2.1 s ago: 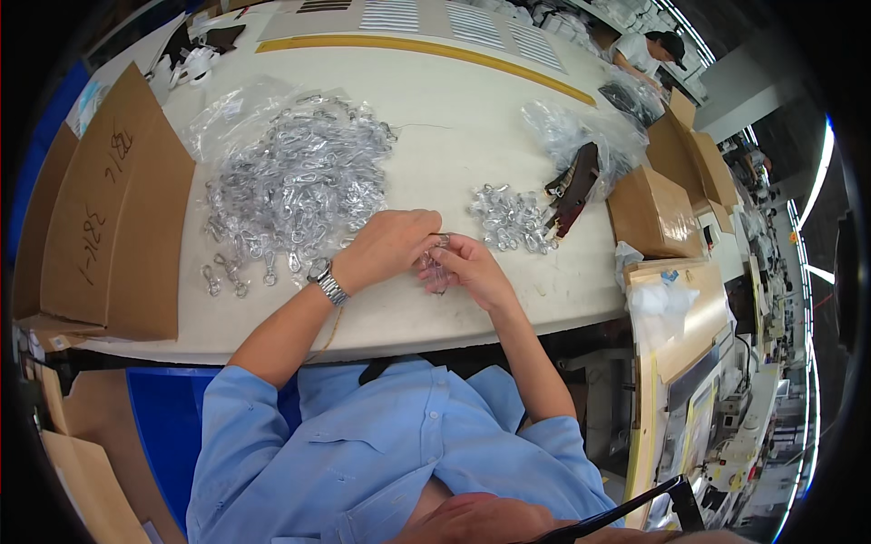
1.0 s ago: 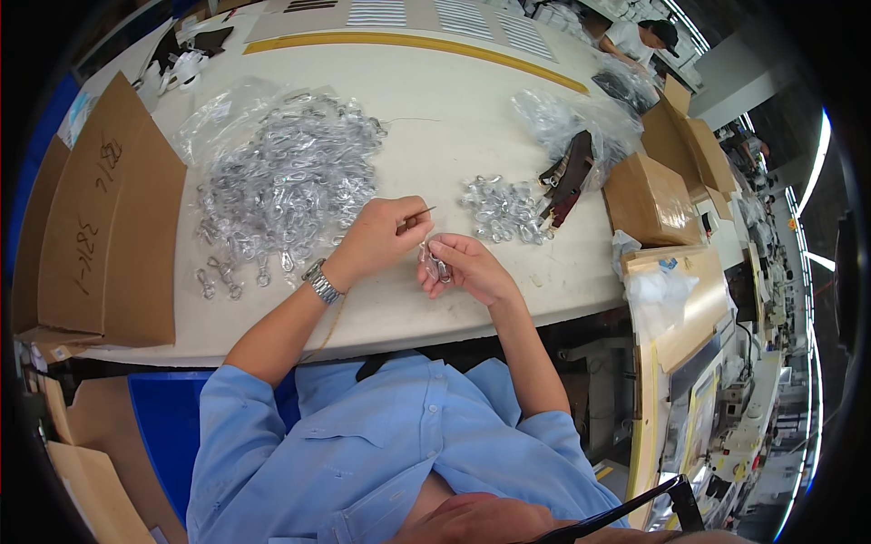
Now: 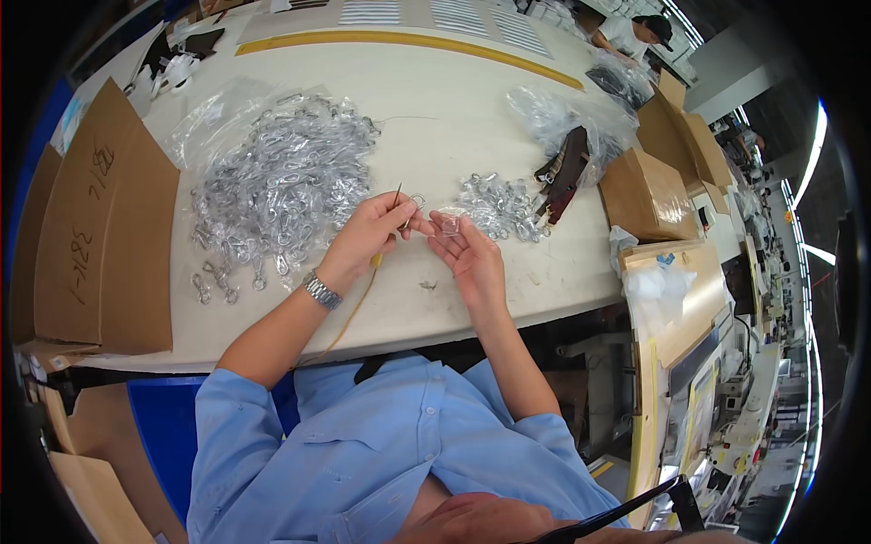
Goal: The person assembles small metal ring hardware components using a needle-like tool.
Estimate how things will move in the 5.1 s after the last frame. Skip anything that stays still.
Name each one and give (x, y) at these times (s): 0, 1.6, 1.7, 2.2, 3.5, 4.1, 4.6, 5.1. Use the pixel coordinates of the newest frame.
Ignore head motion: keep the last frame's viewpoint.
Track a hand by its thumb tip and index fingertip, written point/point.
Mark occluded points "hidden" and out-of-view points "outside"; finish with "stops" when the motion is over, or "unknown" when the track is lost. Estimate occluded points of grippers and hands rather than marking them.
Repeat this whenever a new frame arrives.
needle tool with yellow cord: (395, 201) (405, 211) (405, 214) (403, 218) (378, 179) (357, 168) stops
silver snap hook: (412, 209) (436, 244) (428, 251) (419, 244) hidden hidden hidden hidden
small clear plastic sleeve: (445, 223) (435, 225) (422, 223) (417, 221) hidden hidden hidden hidden
left hand: (416, 203)/(422, 216) (433, 221)/(430, 234) (429, 234)/(424, 240) (422, 220)/(422, 224) (386, 188)/(395, 194) (368, 171)/(380, 177) stops
right hand: (468, 216)/(445, 216) (448, 234)/(429, 244) (436, 245)/(421, 254) (422, 251)/(424, 255) (477, 210)/(482, 194) (372, 222)/(374, 210) (398, 224)/(401, 215) (407, 214)/(410, 220)

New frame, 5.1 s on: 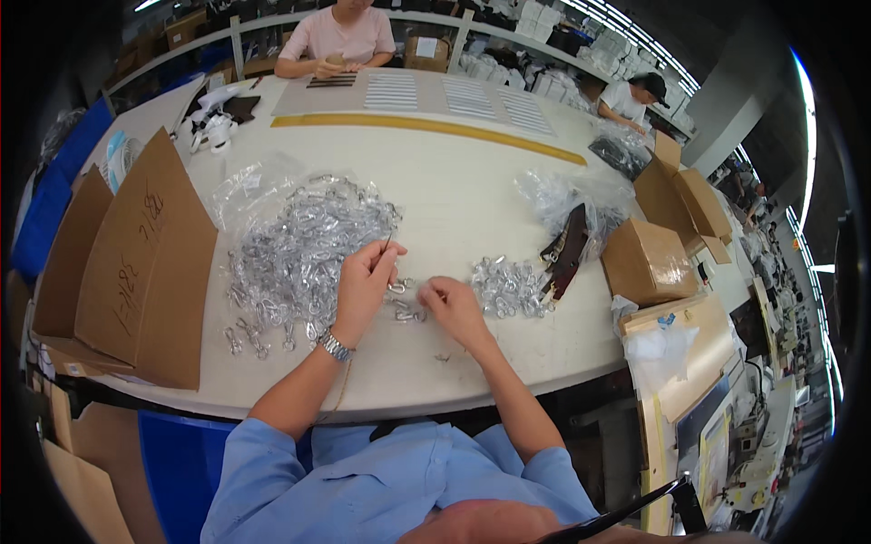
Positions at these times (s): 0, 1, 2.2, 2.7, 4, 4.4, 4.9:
needle tool with yellow cord: (384, 249) (380, 246) (388, 255) (395, 256) (419, 287) (406, 269) (416, 286)
silver snap hook: (403, 286) (399, 284) (406, 257) (411, 256) (436, 288) (424, 270) (433, 291)
small clear plastic sleeve: hidden hidden (421, 257) (430, 264) (450, 288) (454, 290) (445, 312)
left hand: (394, 252)/(403, 257) (391, 252)/(397, 255) (404, 263)/(410, 270) (409, 258)/(409, 253) (433, 294)/(430, 288) (423, 282)/(426, 280) (433, 301)/(424, 306)
right hand: (422, 293)/(426, 298) (410, 292)/(412, 276) (423, 250)/(427, 247) (432, 258)/(432, 260) (448, 284)/(454, 287) (456, 294)/(459, 299) (453, 303)/(459, 303)

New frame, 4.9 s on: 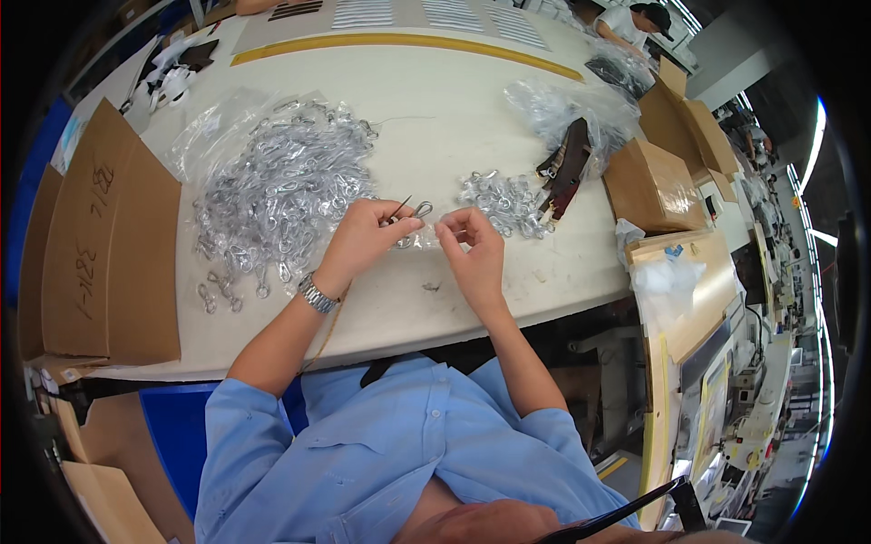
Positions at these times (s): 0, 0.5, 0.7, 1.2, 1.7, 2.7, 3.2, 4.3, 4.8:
needle tool with yellow cord: (399, 208) (406, 216) (406, 210) (417, 232) (424, 237) (407, 226) (389, 204) (405, 223) (409, 222)
silver snap hook: (418, 212) (429, 223) (427, 215) (435, 238) (442, 240) (432, 226) (443, 228) (428, 255) (434, 253)
small clear plastic sleeve: (433, 235) (445, 220) (453, 224) (434, 277) (449, 223) (439, 221) (449, 212) (420, 229) (435, 242)
left hand: (419, 224)/(409, 230) (427, 233)/(428, 237) (424, 227)/(423, 231) (427, 247)/(426, 243) (433, 248)/(428, 258) (427, 235)/(425, 245) (417, 216)/(415, 229) (429, 239)/(428, 243) (425, 245)/(448, 229)
right hand: (442, 226)/(448, 225) (449, 217)/(459, 216) (454, 224)/(461, 220) (432, 265)/(432, 265) (463, 206)/(455, 213) (452, 214)/(435, 214) (452, 215)/(435, 219) (440, 248)/(422, 259) (445, 244)/(434, 254)

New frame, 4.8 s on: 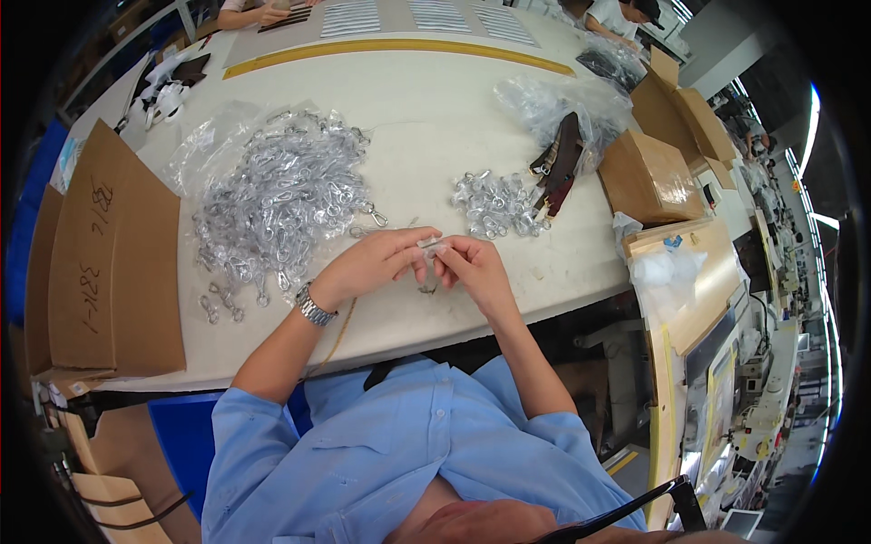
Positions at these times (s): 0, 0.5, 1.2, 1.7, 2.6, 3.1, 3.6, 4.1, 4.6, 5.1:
needle tool with yellow cord: (402, 226) (405, 226) (377, 195) (356, 173) (374, 192) (394, 212) (411, 227) (412, 228) (378, 217) (382, 224)
silver snap hook: (429, 256) (430, 252) (491, 216) hidden hidden hidden hidden hidden hidden hidden
small clear plastic sleeve: (429, 245) (432, 239) (492, 209) hidden hidden hidden hidden hidden hidden hidden
silver snap hook: (394, 247) (394, 247) (394, 247) (391, 237) (421, 231) (422, 231) (425, 229) (428, 233) (424, 233) (423, 223)
small clear plastic sleeve: hidden hidden hidden (378, 233) (399, 224) (430, 223) stops
left hand: (419, 248)/(441, 231) (427, 247)/(447, 238) (399, 212)/(413, 206) (369, 184)/(382, 186) (391, 192)/(393, 217) (417, 222)/(414, 234) (432, 242)/(436, 251) (430, 237)/(434, 249) (420, 223)/(425, 224) (410, 219)/(409, 220)
right hand: (439, 246)/(429, 257) (437, 245)/(424, 251) (480, 212)/(481, 203) (405, 248)/(412, 238) (440, 225)/(435, 232) (444, 219)/(443, 228) (450, 204)/(447, 209) (459, 213)/(442, 210) stops

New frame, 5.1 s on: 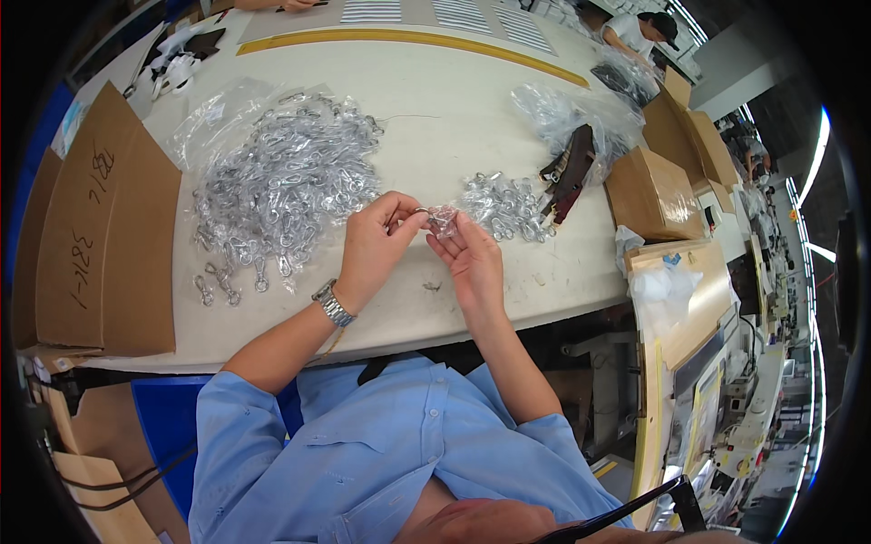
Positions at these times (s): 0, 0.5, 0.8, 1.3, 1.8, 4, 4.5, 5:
needle tool with yellow cord: (392, 218) (413, 229) (389, 201) (410, 226) hidden (383, 191) (392, 203) (393, 204)
silver snap hook: (434, 220) (439, 226) (442, 237) (429, 244) (436, 246) hidden hidden hidden
small clear plastic sleeve: (445, 222) (443, 215) (445, 203) (420, 226) (424, 221) hidden hidden hidden
silver snap hook: hidden hidden hidden hidden hidden (404, 213) (418, 228) (424, 248)
left hand: (421, 215)/(419, 216) (434, 229)/(427, 239) (417, 204)/(419, 217) (428, 232)/(424, 237) (401, 197)/(404, 190) (395, 190)/(397, 193) (409, 221)/(393, 228) (410, 211)/(398, 225)
right hand: (467, 215)/(447, 212) (451, 223)/(434, 214) (452, 227)/(437, 211) (427, 253)/(424, 248) (441, 248)/(433, 262) (414, 211)/(413, 221) (408, 241)/(403, 240) (423, 241)/(410, 253)

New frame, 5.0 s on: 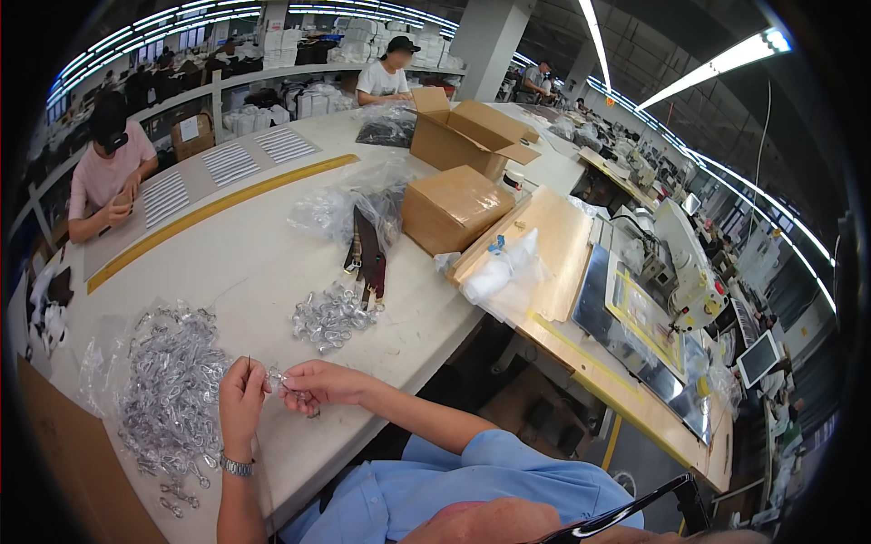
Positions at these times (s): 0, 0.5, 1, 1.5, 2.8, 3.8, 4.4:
needle tool with yellow cord: (248, 370) (266, 373) (269, 374) (273, 386) (242, 369) (253, 373) (262, 375)
silver snap hook: (286, 389) (290, 387) (297, 364) (291, 372) (273, 360) (289, 363) (290, 385)
small clear plastic sleeve: (274, 382) (303, 403) (302, 358) (294, 368) (289, 352) (286, 340) (276, 370)
left hand: (261, 367)/(261, 383) (277, 376)/(272, 382) (282, 365)/(286, 372) (287, 378)/(294, 383) (263, 362)/(271, 359) (272, 365)/(277, 356) (279, 372)/(279, 379)
right hand: (286, 383)/(285, 397) (287, 387)/(289, 398) (296, 340)/(286, 349) (290, 351)/(277, 366) (302, 333)/(292, 343) (294, 353)/(285, 345) (291, 382)/(288, 390)

